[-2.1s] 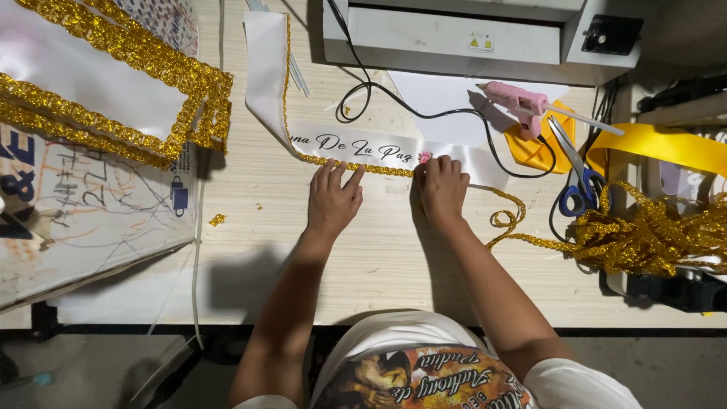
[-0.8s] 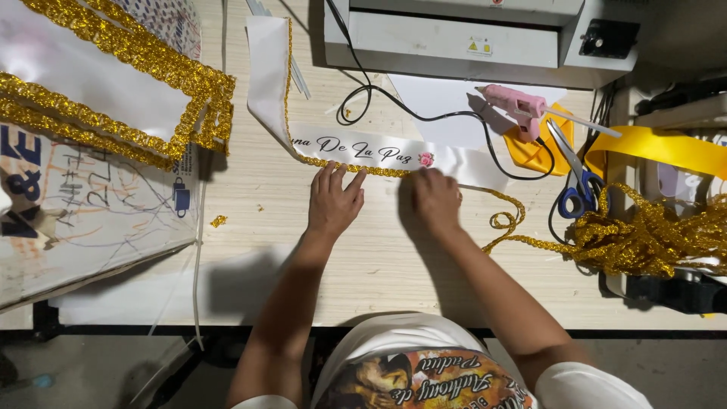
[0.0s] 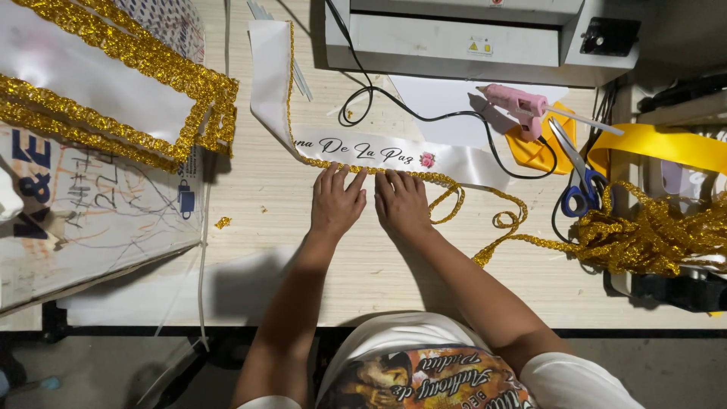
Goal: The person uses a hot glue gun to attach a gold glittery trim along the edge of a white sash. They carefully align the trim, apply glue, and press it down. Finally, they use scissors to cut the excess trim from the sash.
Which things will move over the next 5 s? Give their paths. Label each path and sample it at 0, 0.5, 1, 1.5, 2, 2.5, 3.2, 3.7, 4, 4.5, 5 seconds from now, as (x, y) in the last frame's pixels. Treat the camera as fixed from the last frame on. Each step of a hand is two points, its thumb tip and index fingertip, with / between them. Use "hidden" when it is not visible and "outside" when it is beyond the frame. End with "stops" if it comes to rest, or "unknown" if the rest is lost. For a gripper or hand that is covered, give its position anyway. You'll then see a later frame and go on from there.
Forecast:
left hand: (363, 190)/(364, 169) (362, 189)/(363, 169) (360, 188)/(362, 169) (360, 187)/(362, 168) (360, 187)/(362, 169) (362, 188)/(362, 170) (361, 189)/(361, 171) (359, 188)/(358, 172) (358, 190)/(358, 172) (356, 189)/(354, 171) (352, 188)/(349, 172)
right hand: (378, 196)/(381, 171) (393, 197)/(397, 173) (398, 195)/(406, 173) (403, 192)/(411, 173) (404, 191)/(413, 170) (382, 205)/(379, 178) (385, 202)/(379, 180) (384, 203)/(383, 175) (384, 202)/(383, 175) (392, 200)/(391, 175) (394, 201)/(393, 176)

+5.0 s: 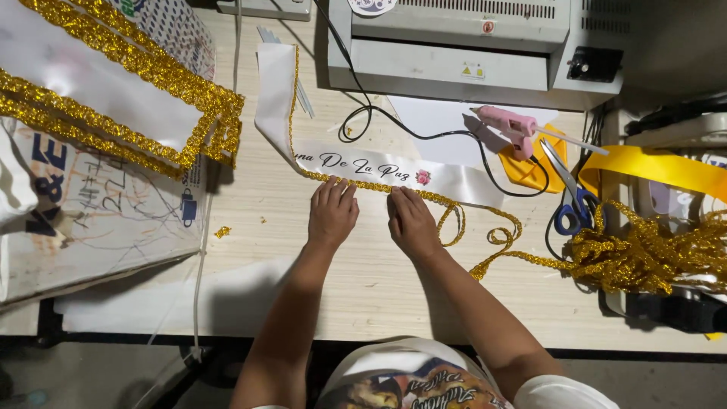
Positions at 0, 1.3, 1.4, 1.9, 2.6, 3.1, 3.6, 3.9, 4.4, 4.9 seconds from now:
white satin sash with lettering: (343, 164) (340, 162) (340, 161) (328, 161) (300, 164) (306, 163) (304, 164) (303, 165) (311, 170) (315, 167)
gold glittery trim: (427, 195) (425, 193) (426, 192) (410, 193) (389, 188) (399, 185) (397, 186) (387, 187) (375, 191) (386, 193)
left hand: (354, 199)/(352, 184) (348, 184)/(340, 182) (335, 178)/(327, 174) (274, 155)/(272, 156) (288, 194)/(296, 186) (393, 203)/(395, 188) (398, 206)/(398, 199) (373, 203)/(375, 203) (333, 197)/(329, 191) (383, 196)/(379, 189)
right hand: (395, 213)/(394, 189) (466, 206)/(468, 197) (465, 208)/(467, 199) (467, 211)/(470, 200) (474, 203)/(478, 195) (452, 233)/(455, 224) (402, 242)/(399, 235) (441, 194)/(439, 175) (450, 202)/(448, 189) (454, 209)/(458, 194)

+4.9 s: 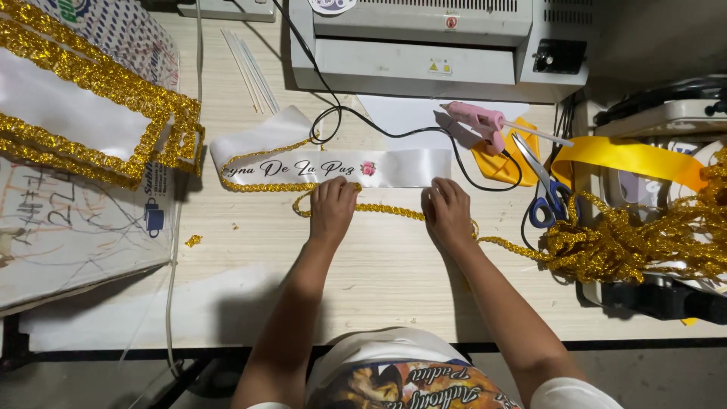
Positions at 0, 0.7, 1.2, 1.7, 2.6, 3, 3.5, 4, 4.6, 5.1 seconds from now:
gold glittery trim: (359, 190) (361, 207) (371, 208) (365, 206) stops
pink hot glue gun: (477, 117) (477, 117) (477, 117) (480, 116) (528, 72) (405, 154) (398, 162) (385, 163) (378, 166) (376, 166)
left hand: (356, 193)/(351, 186) (355, 192)/(350, 189) (357, 194)/(352, 189) (362, 198)/(353, 190) (359, 195)/(356, 183) (361, 196)/(355, 184) (346, 189)/(346, 182) stops
right hand: (430, 201)/(432, 186) (381, 208)/(381, 194) (451, 228)/(455, 217) (488, 137)/(517, 119) (525, 96)/(538, 70) (420, 170)/(420, 161) (412, 175)/(412, 164) (399, 171)/(403, 165) (392, 174)/(396, 164) (392, 172)/(396, 163)

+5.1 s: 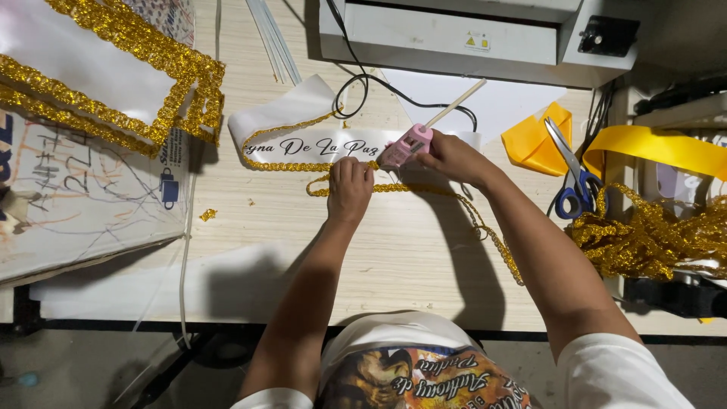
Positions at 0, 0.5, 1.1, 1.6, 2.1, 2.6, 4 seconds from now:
pink hot glue gun: (406, 148) (403, 147) (402, 148) (410, 150) (432, 150) (451, 149) (499, 152)
right hand: (417, 156)/(421, 147) (413, 157)/(418, 146) (411, 159)/(418, 149) (422, 160)/(429, 151) (440, 160)/(446, 153) (460, 160)/(463, 149) (504, 162)/(511, 156)

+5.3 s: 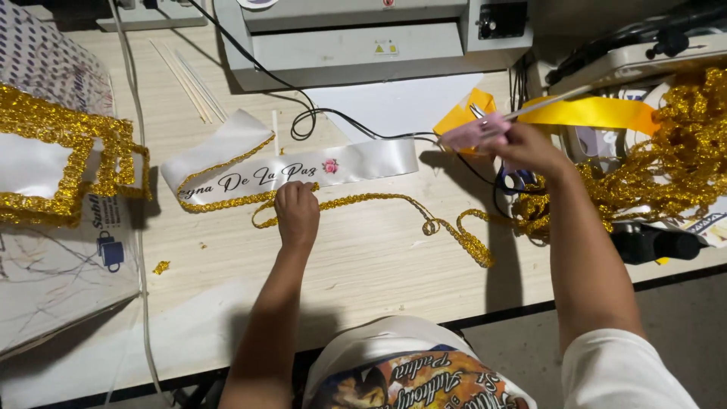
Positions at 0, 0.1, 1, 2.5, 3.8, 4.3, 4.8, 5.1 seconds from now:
gold glittery trim: (335, 203) (335, 203) (339, 207) (336, 194) (346, 187) stops
pink hot glue gun: (477, 133) (492, 111) (437, 89) stops
left hand: (310, 191)/(310, 184) (311, 194)/(310, 186) (325, 209)/(315, 198) (329, 225)/(322, 219) (316, 206)/(318, 191) stops
right hand: (488, 145)/(483, 140) (501, 127)/(498, 123) (452, 109)/(455, 96) (322, 200)/(323, 212) (420, 177)/(427, 177) (416, 174)/(425, 172) (418, 174)/(427, 170) (421, 171)/(427, 168)

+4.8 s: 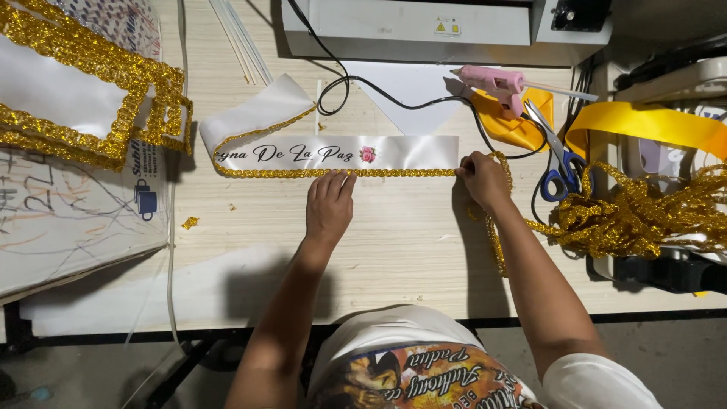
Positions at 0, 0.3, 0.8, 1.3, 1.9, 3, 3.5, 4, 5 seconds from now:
left hand: (347, 191)/(352, 174) (347, 190)/(352, 174) (347, 189)/(353, 175) (348, 189)/(351, 173) (373, 201)/(372, 172) (380, 202)/(372, 171) stops
right hand: (455, 171)/(465, 169) (459, 168)/(466, 167) (459, 177)/(455, 170) (453, 193)/(447, 167) (448, 192)/(444, 168) (490, 174)/(501, 160) (397, 196)/(397, 178) (397, 196)/(396, 180) (419, 191)/(422, 173)

